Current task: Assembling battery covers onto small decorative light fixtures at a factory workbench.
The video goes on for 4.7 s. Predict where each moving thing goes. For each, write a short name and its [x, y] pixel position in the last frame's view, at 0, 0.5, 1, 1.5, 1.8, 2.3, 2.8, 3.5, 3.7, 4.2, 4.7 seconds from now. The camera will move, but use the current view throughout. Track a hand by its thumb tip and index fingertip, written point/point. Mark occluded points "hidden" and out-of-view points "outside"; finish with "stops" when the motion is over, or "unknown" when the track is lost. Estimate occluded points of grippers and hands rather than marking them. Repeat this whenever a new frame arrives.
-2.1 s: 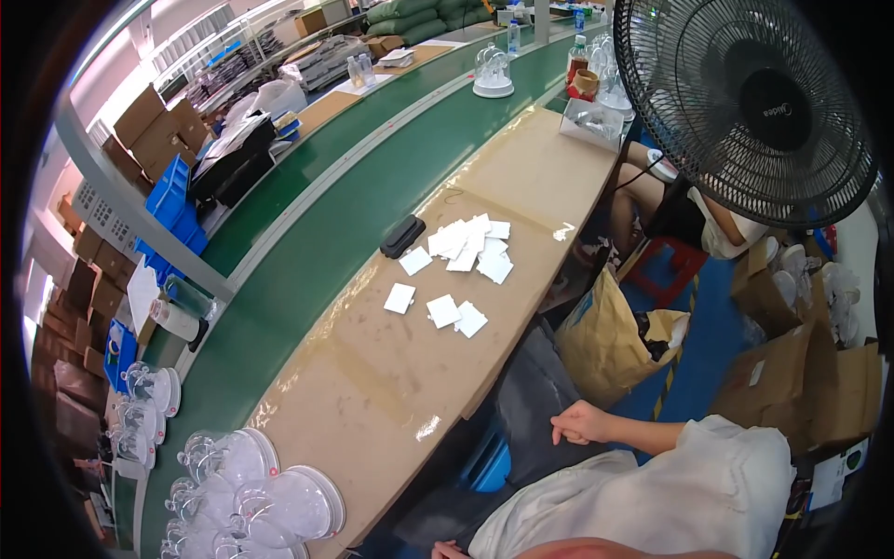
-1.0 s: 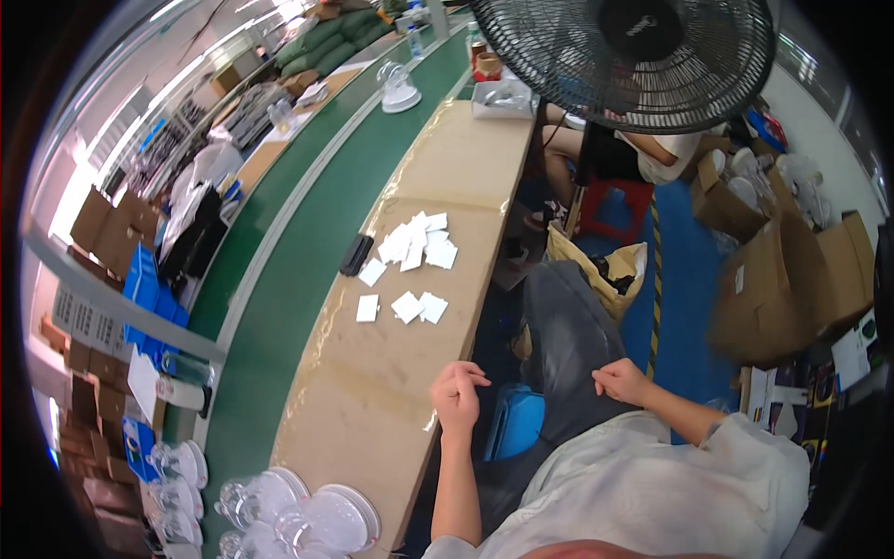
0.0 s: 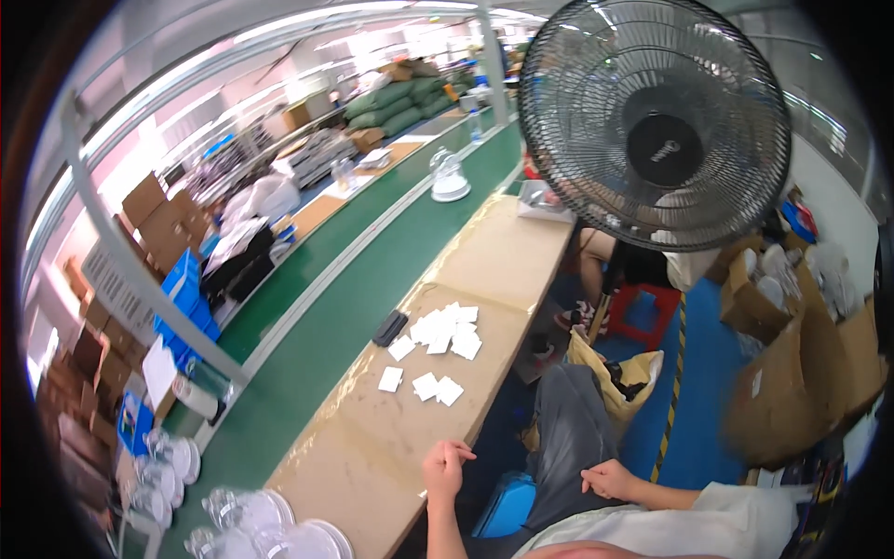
white square battery cover: [448, 391] [448, 391] [448, 391] [448, 391] [448, 391] [448, 391] [444, 403] [438, 401] [438, 397] [430, 396] [430, 401]
white square battery cover: [426, 386] [426, 386] [426, 386] [426, 386] [426, 386] [430, 404] [436, 425] [430, 419] stops
left hand: [450, 443]/[470, 455] [434, 427]/[442, 423] [455, 428]/[458, 423] [463, 430]/[462, 426] [470, 425]/[469, 421] [439, 396]/[437, 381] [443, 389]/[436, 372] [448, 396]/[443, 385] [446, 397]/[442, 385] [441, 394]/[439, 383] [446, 402]/[430, 380]
right hand: [583, 474]/[584, 491] [589, 472]/[592, 489] [594, 479]/[595, 495] [595, 478]/[595, 494] [592, 473]/[594, 489] [605, 473]/[603, 491] stops

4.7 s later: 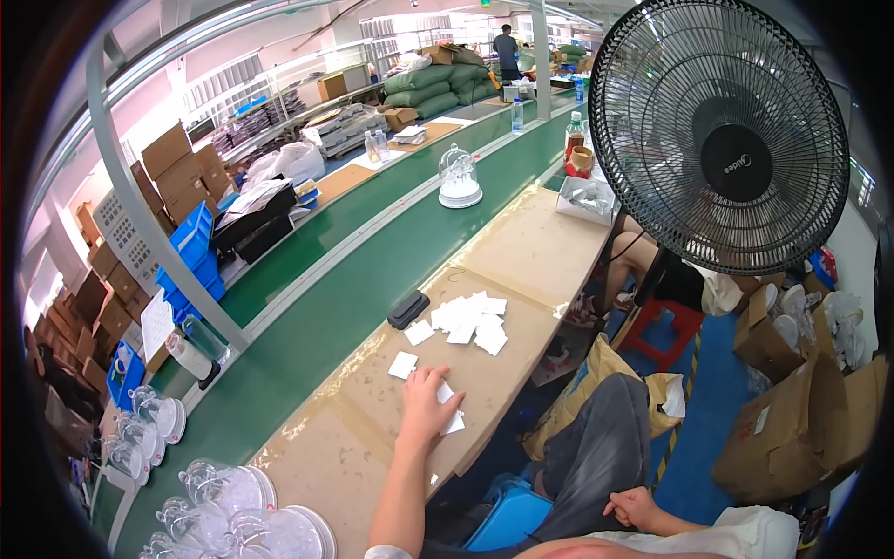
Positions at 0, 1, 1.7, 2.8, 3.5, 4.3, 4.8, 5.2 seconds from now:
white square battery cover: [446, 394] [443, 394] [436, 386] hidden hidden hidden hidden [499, 493]
left hand: [461, 397]/[446, 370] [456, 401]/[448, 378] [436, 378]/[434, 362] [432, 373]/[429, 361] [424, 378]/[427, 360] [421, 381]/[423, 356] [444, 373]/[443, 353] [519, 470]/[507, 445]

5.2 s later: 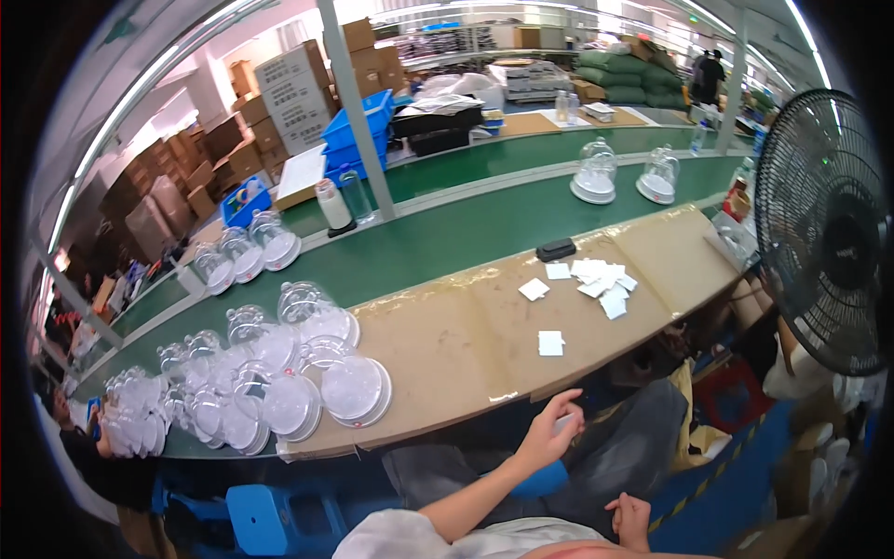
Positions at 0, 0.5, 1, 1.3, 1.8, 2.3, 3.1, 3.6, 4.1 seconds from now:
clear dome light with white base: [595, 173] [595, 173] [595, 173] [595, 173] [595, 173] [590, 168] [508, 157] [505, 143] [517, 144]
white square battery cover: [562, 423] [606, 452] [607, 435] [619, 365] [609, 332] [620, 331] [586, 241] [563, 161] [566, 163]
left hand: [580, 420]/[583, 393] [612, 461]/[619, 431] [617, 457]/[629, 409] [603, 382]/[606, 335] [570, 196]/[543, 168] [589, 173]/[549, 149] [447, 176]/[475, 170] [438, 167]/[470, 159] [449, 169]/[480, 157]
right hand: [624, 495]/[610, 510] [596, 490]/[583, 484] [605, 446]/[589, 439] [628, 365]/[619, 365] [622, 327]/[619, 335] [632, 327]/[628, 333] [592, 236]/[592, 234] [573, 163]/[569, 152] [578, 162]/[574, 148]

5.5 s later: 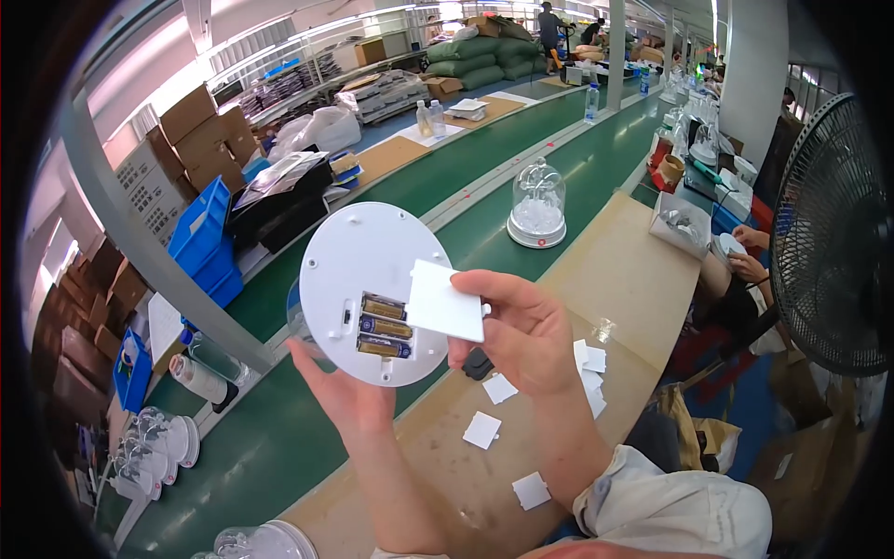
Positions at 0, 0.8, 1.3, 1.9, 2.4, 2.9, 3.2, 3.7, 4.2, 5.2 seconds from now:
clear dome light with white base: [373, 293] [372, 294] [369, 292] [372, 295] [371, 295] [370, 292] [365, 294] [358, 297] [359, 302] [315, 324]
white square battery cover: [446, 300] [506, 308] [467, 299] [427, 308] [425, 311] [418, 310] [413, 309] [405, 314] [422, 307] hidden
left hand: [300, 337]/[327, 293] [289, 344]/[334, 299] stops
right hand: [477, 331]/[458, 279] [534, 313]/[518, 296] [483, 298]/[483, 277] [450, 316]/[466, 298] [441, 316]/[458, 300] [419, 341]/[445, 325] [410, 353]/[433, 332] [416, 361]/[424, 333] [420, 361]/[444, 239] [448, 290]/[464, 230]

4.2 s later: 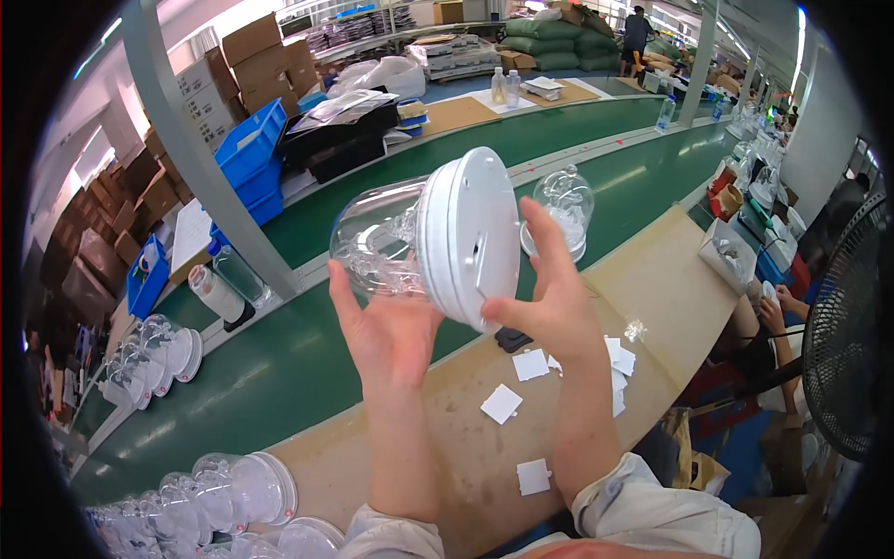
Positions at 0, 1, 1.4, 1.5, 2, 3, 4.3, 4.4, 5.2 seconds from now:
clear dome light with white base: [430, 240] [371, 254] [385, 278] [397, 284] [316, 342] stops
left hand: [327, 266]/[399, 232] [341, 268]/[281, 260] [400, 276]/[315, 262] [411, 285]/[328, 263] [391, 273]/[313, 264] [449, 440]/[540, 355] outside outside outside
right hand: [481, 316]/[526, 201] [526, 251]/[547, 197] [537, 255]/[525, 207] [526, 272]/[513, 217] [567, 291]/[491, 236] [499, 358]/[467, 351] outside outside outside

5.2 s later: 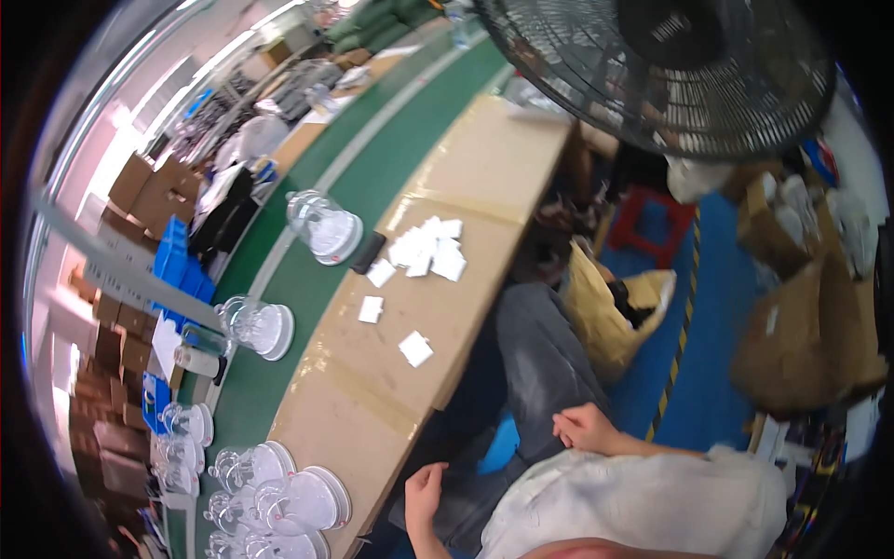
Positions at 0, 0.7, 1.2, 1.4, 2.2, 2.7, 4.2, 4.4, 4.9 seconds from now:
left hand: [437, 466]/[445, 466] [423, 476]/[426, 474] [416, 475]/[432, 481] [415, 477]/[433, 477] [417, 475]/[428, 469] [417, 475]/[427, 469] [421, 475]/[436, 477] unknown

